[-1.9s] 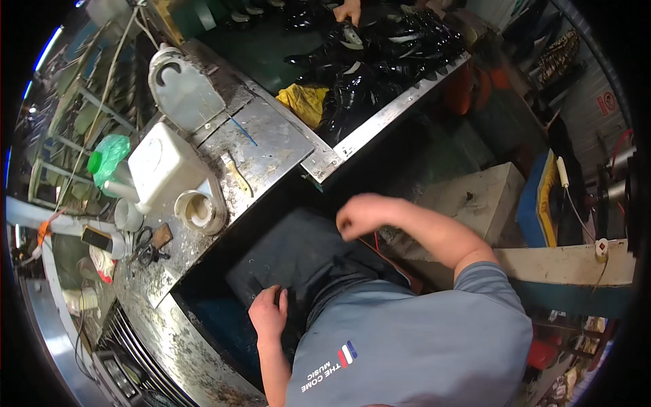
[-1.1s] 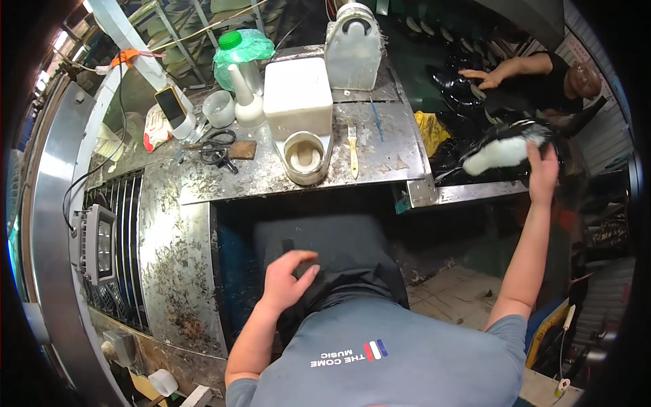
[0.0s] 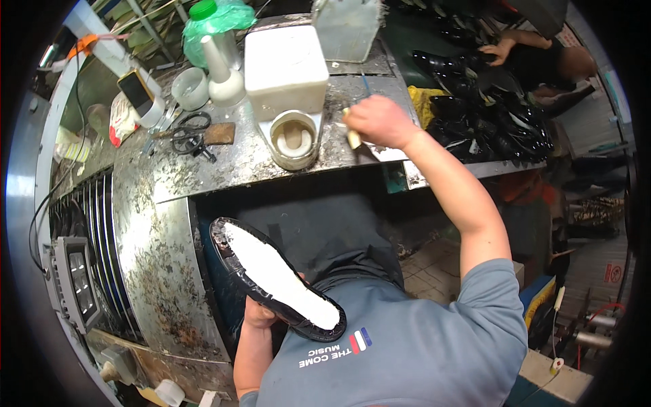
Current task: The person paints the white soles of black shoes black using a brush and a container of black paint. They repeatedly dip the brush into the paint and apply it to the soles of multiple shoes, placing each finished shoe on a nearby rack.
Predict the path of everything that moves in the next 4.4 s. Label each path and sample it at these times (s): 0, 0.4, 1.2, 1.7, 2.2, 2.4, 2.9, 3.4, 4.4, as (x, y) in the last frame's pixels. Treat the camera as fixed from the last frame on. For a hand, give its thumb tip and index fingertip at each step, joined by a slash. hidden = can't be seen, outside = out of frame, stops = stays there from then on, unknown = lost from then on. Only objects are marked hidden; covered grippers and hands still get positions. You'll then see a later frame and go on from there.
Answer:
glossy black shoe with white underside: (277, 277) (272, 276) (272, 274) (267, 277) (255, 292) (237, 307) (260, 308) (255, 304) (254, 297)
flat paintbrush with pale wooden handle: (352, 132) (384, 133) (373, 162) (378, 158) (325, 128) (337, 122) (350, 136) (343, 159) (323, 227)
left hand: (271, 317)/(285, 263) (273, 311)/(278, 262) (235, 292)/(263, 245) (226, 296)/(261, 246) (241, 333)/(255, 262) (278, 332)/(236, 266) (241, 303)/(237, 301) (244, 312)/(249, 315) (245, 317)/(256, 316)
right hand: (358, 129)/(354, 125) (391, 138)/(375, 128) (381, 151)/(364, 154) (375, 162)/(364, 150) (314, 133)/(315, 125) (318, 129)/(318, 118) (328, 138)/(325, 125) (329, 164)/(324, 148) (304, 244)/(294, 223)

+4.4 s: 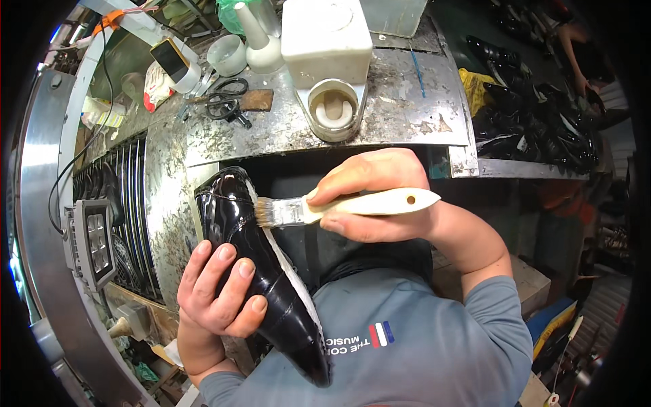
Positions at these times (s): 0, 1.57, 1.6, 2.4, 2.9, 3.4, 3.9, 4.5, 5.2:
glossy black shoe with white underside: (267, 273) (251, 254) (250, 253) (274, 264) (271, 258) (273, 265) (274, 264) (270, 262) (277, 263)
flat paintbrush with pale wooden handle: (346, 207) (391, 308) (390, 309) (353, 249) (350, 242) (351, 265) (389, 102) (365, 112) (338, 222)
left hand: (255, 292)/(264, 293) (236, 235)/(211, 217) (238, 234)/(211, 215) (308, 313)/(285, 249) (288, 316)/(280, 246) (254, 300)/(279, 248) (244, 285)/(269, 239) (241, 285)/(262, 236) (253, 283)/(271, 228)
right hand: (325, 223)/(316, 199) (372, 326)/(359, 310) (372, 328)/(358, 311) (320, 274)/(294, 246) (318, 251)/(310, 243) (330, 274)/(317, 266) (372, 108)/(370, 97) (357, 113)/(356, 101) (303, 240)/(299, 221)

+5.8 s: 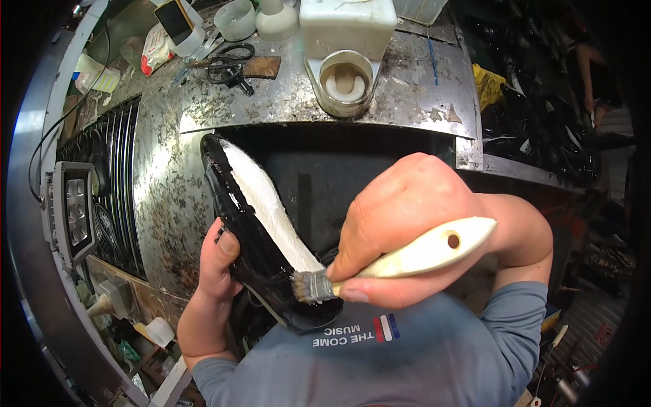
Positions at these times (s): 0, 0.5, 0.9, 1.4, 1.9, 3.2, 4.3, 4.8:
glossy black shoe with white underside: (264, 234) (279, 240) (285, 239) (256, 291) (263, 297) (112, 184) hidden hidden
flat paintbrush with pale wooden handle: (389, 265) (407, 294) (391, 289) (327, 248) (313, 239) (406, 140) (420, 124) (530, 86)
left hand: (223, 236)/(258, 203) (227, 212)/(278, 192) (251, 196)/(322, 185) (275, 185)/(347, 187) (288, 189)/(357, 196) (110, 183)/(101, 185) (113, 153)/(101, 153) (202, 199)/(193, 184)
right hand: (349, 283)/(343, 271) (360, 312)/(353, 302) (345, 308)/(341, 299) (319, 296)/(313, 293) (316, 283)/(311, 277) (418, 144)/(403, 130) (416, 129)/(409, 113) (512, 83)/(529, 77)

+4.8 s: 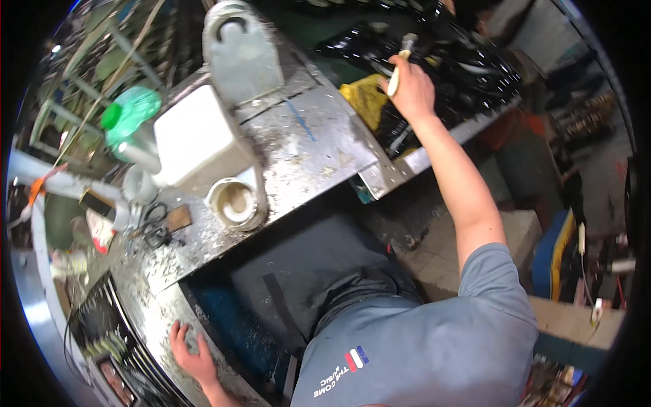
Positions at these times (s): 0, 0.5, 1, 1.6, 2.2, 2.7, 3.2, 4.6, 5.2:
flat paintbrush with pale wooden handle: (399, 67) (407, 53) (545, 79) (282, 216) (249, 191) (258, 199) (259, 193) (295, 334) (325, 364)
glossy black shoe with white underside: hidden hidden (462, 126) (286, 337) (275, 356) (239, 362) (235, 382) (242, 370) (234, 361)
left hand: (199, 336)/(185, 328) (245, 337)/(230, 332) (281, 311)/(257, 289) (301, 380)/(295, 321) (293, 389)/(275, 332) (282, 383)/(233, 336) (187, 348)/(192, 329) (235, 378)/(231, 379) (212, 350)/(192, 348)
right hand: (382, 79)/(391, 60) (400, 56)/(401, 43) (524, 63)/(512, 36) (263, 239)/(253, 223) (239, 201)/(238, 192) (245, 206)/(240, 192) (247, 203)/(237, 187) (287, 356)/(275, 346) (316, 379)/(296, 375)

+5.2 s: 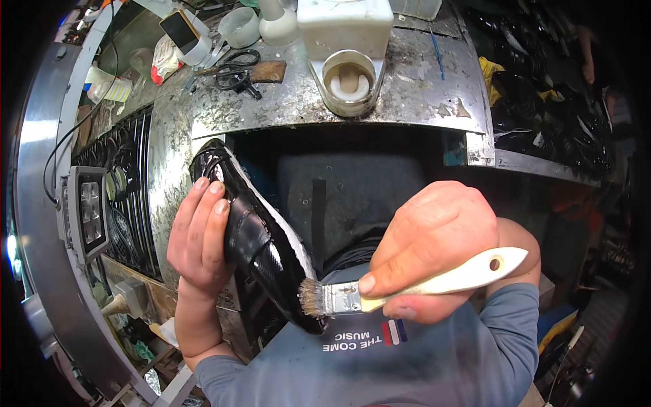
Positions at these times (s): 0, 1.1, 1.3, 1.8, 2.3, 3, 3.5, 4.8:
flat paintbrush with pale wooden handle: (412, 286) (395, 248) (384, 224) (371, 231) (375, 162) (385, 70) (394, 79) (401, 85)
glossy black shoe with white underside: (258, 239) (274, 244) (273, 236) (281, 247) (272, 240) (264, 241) stops
left hand: (237, 215)/(220, 198) (316, 295)/(299, 226) (307, 308)/(295, 231) (272, 291)/(297, 231) (260, 278)/(279, 225) (255, 275)/(258, 216) (261, 278)/(261, 214) (264, 274)/(265, 214)
right hand: (381, 303)/(366, 288) (346, 264)/(309, 238) (342, 241)/(311, 219) (333, 241)/(328, 230) (359, 181)/(336, 155) (369, 70)/(371, 60) (379, 82)/(377, 68) (384, 86)/(381, 69)

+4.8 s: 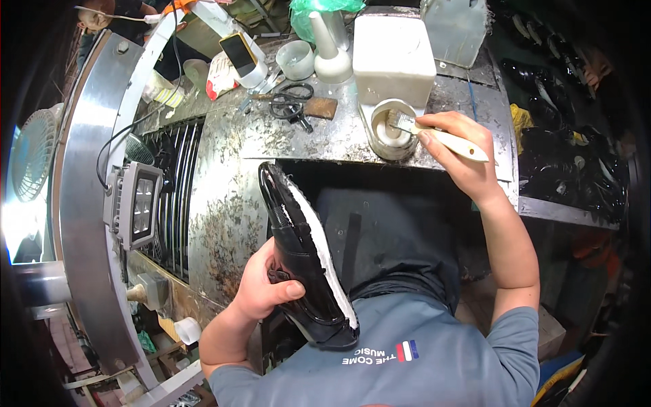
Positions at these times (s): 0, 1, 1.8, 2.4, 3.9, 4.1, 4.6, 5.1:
flat paintbrush with pale wooden handle: (437, 137) (432, 137) (433, 134) (432, 136) (423, 189) (413, 201) (415, 226) (415, 262)
glossy black shoe with white underside: (308, 259) (312, 260) (316, 260) (314, 261) (320, 262) (324, 263) (324, 263) (318, 260)
left hand: (304, 289)/(308, 239) (302, 286)/(309, 239) (318, 289)/(321, 242) (310, 286)/(317, 243) (317, 299)/(316, 245) (325, 301)/(321, 245) (316, 286)/(319, 239) (296, 265)/(312, 237)
right hand: (424, 137)/(422, 122) (417, 141)/(414, 124) (422, 134)/(420, 121) (421, 136)/(419, 122) (401, 206)/(395, 183) (385, 219)/(384, 194) (380, 239)/(381, 219) (385, 274)/(384, 263)

